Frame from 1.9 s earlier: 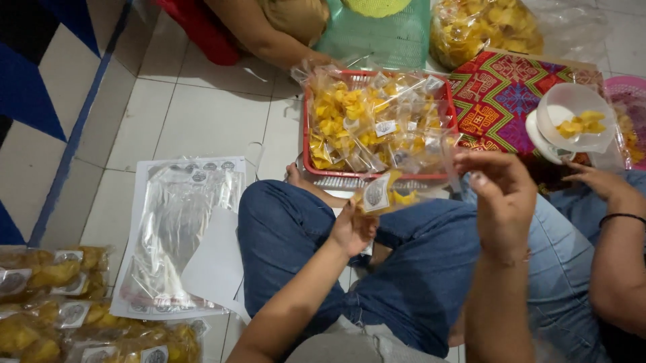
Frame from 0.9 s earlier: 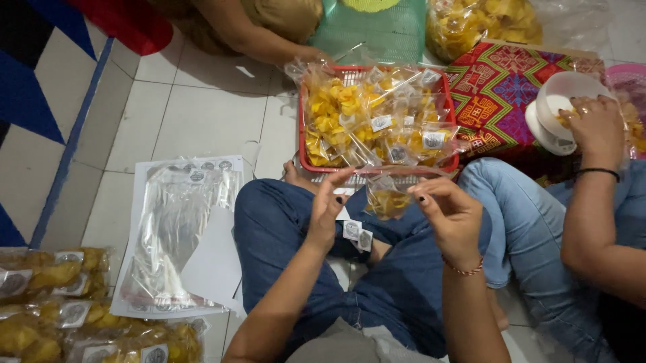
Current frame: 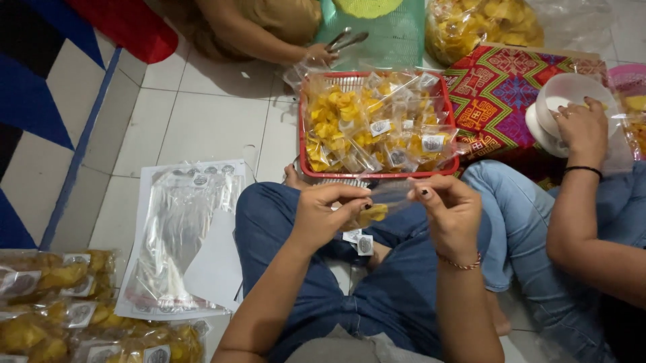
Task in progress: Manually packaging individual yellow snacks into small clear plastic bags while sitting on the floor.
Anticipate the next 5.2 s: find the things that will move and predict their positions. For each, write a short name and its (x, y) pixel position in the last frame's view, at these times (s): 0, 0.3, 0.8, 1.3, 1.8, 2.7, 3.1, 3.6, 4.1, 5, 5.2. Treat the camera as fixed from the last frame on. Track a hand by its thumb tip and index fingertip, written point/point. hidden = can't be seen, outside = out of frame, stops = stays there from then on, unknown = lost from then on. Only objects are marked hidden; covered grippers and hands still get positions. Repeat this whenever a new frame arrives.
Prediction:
small clear labeled bag of yellow snacks: (380, 205) (368, 209) (377, 212) (394, 226) (400, 253) (395, 246) (400, 252) (395, 247) (390, 241) (393, 226) (400, 224)
left hand: (368, 203)/(367, 193) (358, 192)/(346, 172) (380, 210)/(385, 203) (400, 213)/(400, 212) (408, 230)/(405, 227) (405, 228)/(401, 225) (410, 233)/(405, 231) (404, 221)/(403, 216) (397, 219)/(392, 216) (277, 183)/(279, 185) (237, 181)/(239, 181)
right hand: (419, 187)/(418, 185) (413, 189)/(415, 184) (385, 208)/(385, 205) (405, 223)/(396, 220) (411, 235)/(402, 230) (405, 233)/(395, 227) (409, 230)/(397, 224) (404, 231)/(397, 225) (404, 228)/(398, 227) (427, 206)/(421, 207) (445, 194)/(436, 194)

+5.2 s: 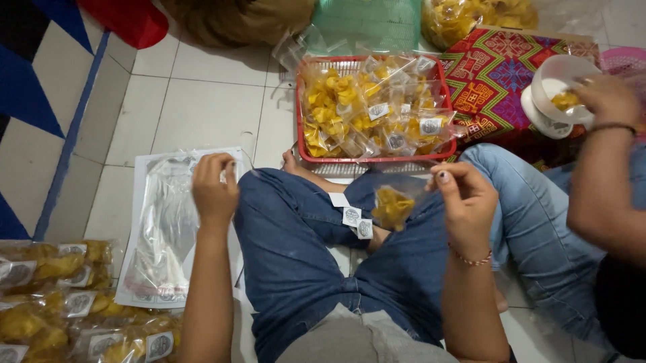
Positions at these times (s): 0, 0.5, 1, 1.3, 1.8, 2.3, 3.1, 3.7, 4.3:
small clear labeled bag of yellow snacks: (396, 203) (417, 164) (377, 187) (363, 199) (361, 209) (372, 204) (383, 212) (382, 205) (381, 197)
left hand: (231, 161)/(233, 161) (230, 186)/(226, 188) (372, 181)/(374, 165) (362, 178)/(360, 164) (347, 175)/(352, 161) (345, 164)/(365, 165) (355, 152)/(376, 157) (353, 157)/(371, 171) (359, 159)/(376, 168)
right hand: (441, 172)/(432, 172) (473, 149)/(461, 149) (448, 144)/(433, 140) (392, 177)/(388, 166) (394, 175)/(391, 167) (414, 170)/(419, 158) (433, 164)/(439, 165) (429, 157)/(426, 168) (401, 183)/(427, 155)

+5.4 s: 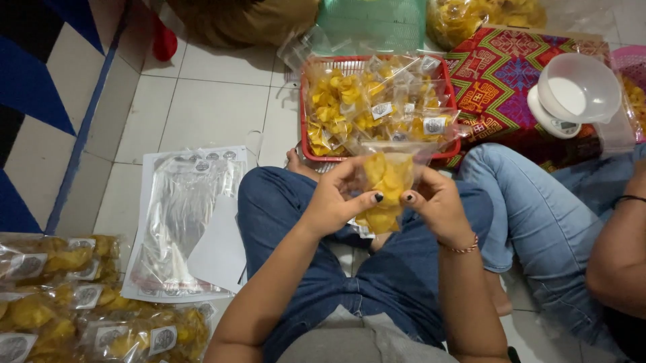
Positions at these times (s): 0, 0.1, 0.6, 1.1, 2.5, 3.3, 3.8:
small clear labeled bag of yellow snacks: (387, 189) (386, 190) (386, 195) (360, 213) (385, 200) (449, 105) (432, 115)
left hand: (381, 197)/(375, 157) (380, 200)/(377, 168) (365, 201)/(374, 175) (343, 220)/(349, 195) (367, 213)/(382, 196) (290, 182)/(291, 174) (290, 178)/(292, 174)
right hand: (400, 192)/(398, 183) (402, 193)/(402, 192) (411, 192)/(414, 199) (386, 212)/(389, 219) (378, 224)/(387, 200) (453, 108)/(468, 100) (429, 131)/(454, 113)

